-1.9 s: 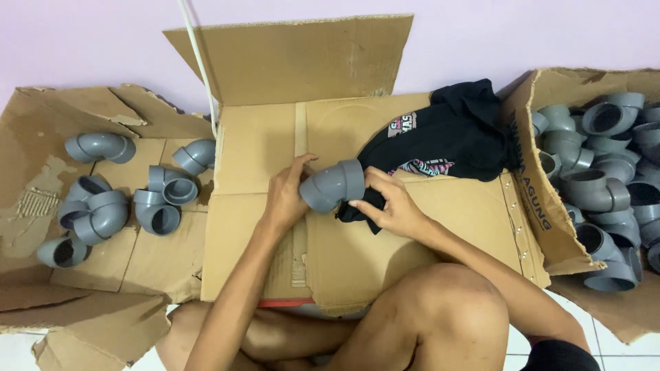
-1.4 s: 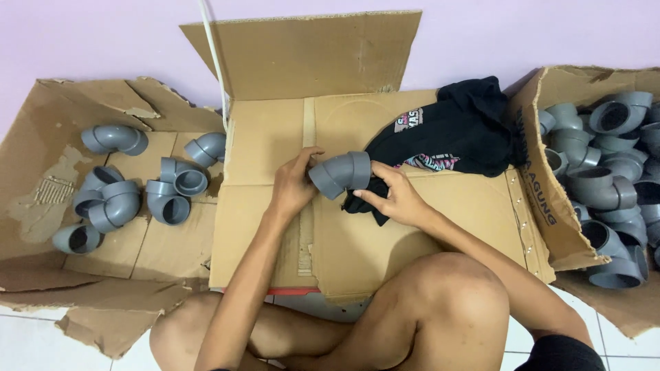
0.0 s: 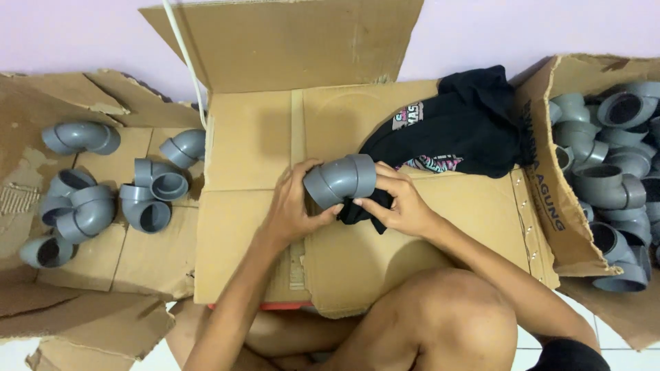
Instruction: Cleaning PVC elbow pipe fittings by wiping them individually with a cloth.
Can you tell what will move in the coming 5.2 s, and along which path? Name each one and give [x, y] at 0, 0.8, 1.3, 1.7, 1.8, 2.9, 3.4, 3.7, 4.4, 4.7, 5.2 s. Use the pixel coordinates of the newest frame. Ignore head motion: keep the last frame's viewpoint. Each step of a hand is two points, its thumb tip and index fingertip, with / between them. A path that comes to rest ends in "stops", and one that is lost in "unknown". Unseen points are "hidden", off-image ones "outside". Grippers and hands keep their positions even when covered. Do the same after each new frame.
gray PVC elbow fitting: [340, 178] [336, 180] [334, 185] [335, 183] [334, 181] [330, 182] [335, 186] stops
left hand: [341, 209]/[318, 160] [330, 200]/[320, 164] [333, 200]/[320, 163] [331, 199]/[321, 161] [330, 197]/[319, 160] [336, 201]/[321, 161] [339, 200]/[321, 160] [328, 202]/[324, 165] [345, 211]/[321, 165] stops
right hand: [357, 198]/[352, 193] [360, 199]/[367, 198] [350, 209]/[357, 201] [346, 211]/[357, 203] [345, 208]/[356, 203] [348, 213]/[340, 194] [351, 208]/[355, 202] [348, 213]/[348, 218] [352, 204]/[356, 202] [358, 201]/[356, 184] [348, 215]/[341, 208]

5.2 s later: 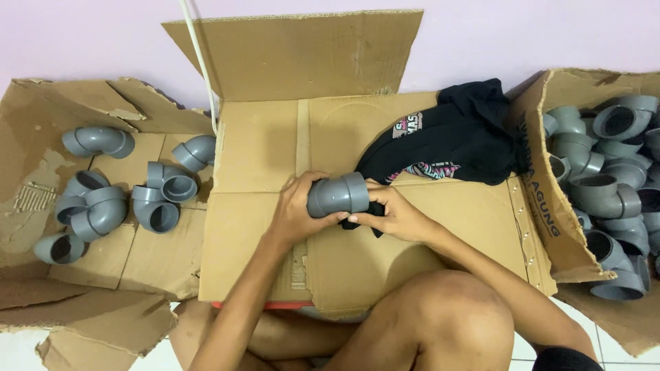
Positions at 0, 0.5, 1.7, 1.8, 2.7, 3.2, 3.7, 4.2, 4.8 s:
gray PVC elbow fitting: [338, 195] [337, 193] [335, 199] [336, 199] [335, 195] [336, 195] [327, 191] [325, 199] [336, 184]
left hand: [347, 214]/[327, 176] [347, 212]/[327, 175] [345, 218]/[324, 183] [346, 217]/[325, 181] [346, 212]/[320, 176] [344, 211]/[328, 176] [344, 210]/[320, 171] [341, 221]/[312, 168] [343, 218]/[319, 166]
right hand: [350, 220]/[344, 212] [354, 213]/[352, 210] [357, 212]/[353, 199] [356, 212]/[351, 198] [354, 211]/[355, 202] [363, 208]/[358, 191] [351, 226]/[338, 204] [341, 224]/[355, 211] [358, 195]/[358, 194]

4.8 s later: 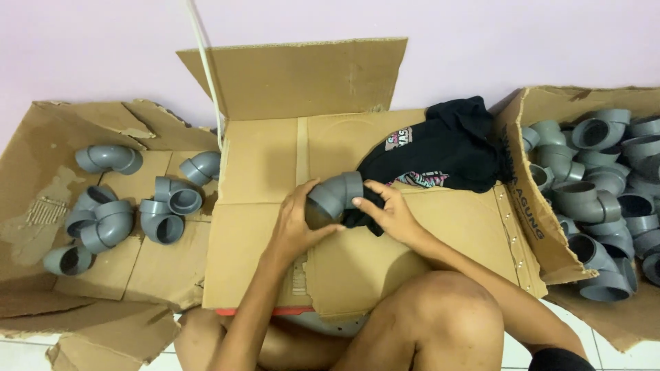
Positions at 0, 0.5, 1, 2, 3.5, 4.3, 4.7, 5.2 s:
gray PVC elbow fitting: [334, 196] [326, 206] [334, 205] [339, 208] [336, 204] stops
left hand: [341, 228]/[319, 178] [331, 217]/[316, 185] [344, 226]/[325, 181] [345, 229]/[330, 188] [344, 226]/[329, 185] [341, 222]/[319, 184] [327, 219]/[319, 185] [328, 218]/[320, 187]
right hand: [355, 206]/[355, 204] [340, 230]/[351, 226] [357, 201]/[360, 212] [361, 197]/[356, 206] [348, 224]/[340, 211] [349, 216]/[342, 208] [347, 219]/[352, 215] [347, 219]/[346, 214]

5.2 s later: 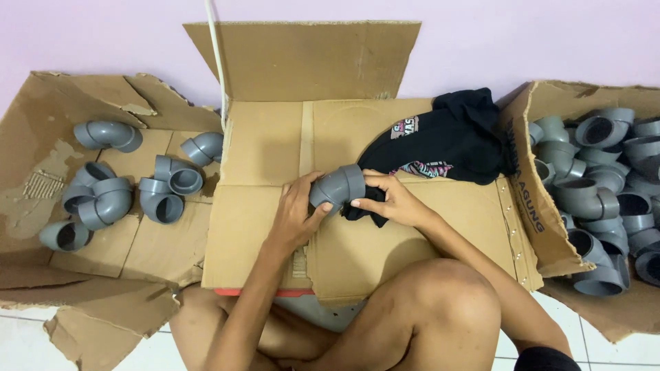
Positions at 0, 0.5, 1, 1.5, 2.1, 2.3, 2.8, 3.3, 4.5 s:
left hand: [332, 204]/[324, 172] [344, 211]/[324, 173] [327, 199]/[323, 168] [342, 212]/[322, 172] [329, 202]/[318, 170] [342, 215]/[321, 176] [343, 212]/[319, 171] [338, 211]/[325, 175] [341, 216]/[322, 171]
right hand: [351, 205]/[350, 201] [360, 199]/[355, 194] [358, 197]/[359, 196] [356, 203]/[356, 200] [351, 210]/[352, 205] [353, 207]/[355, 203] [355, 203]/[357, 199] [353, 209]/[353, 205] [347, 214]/[346, 216]

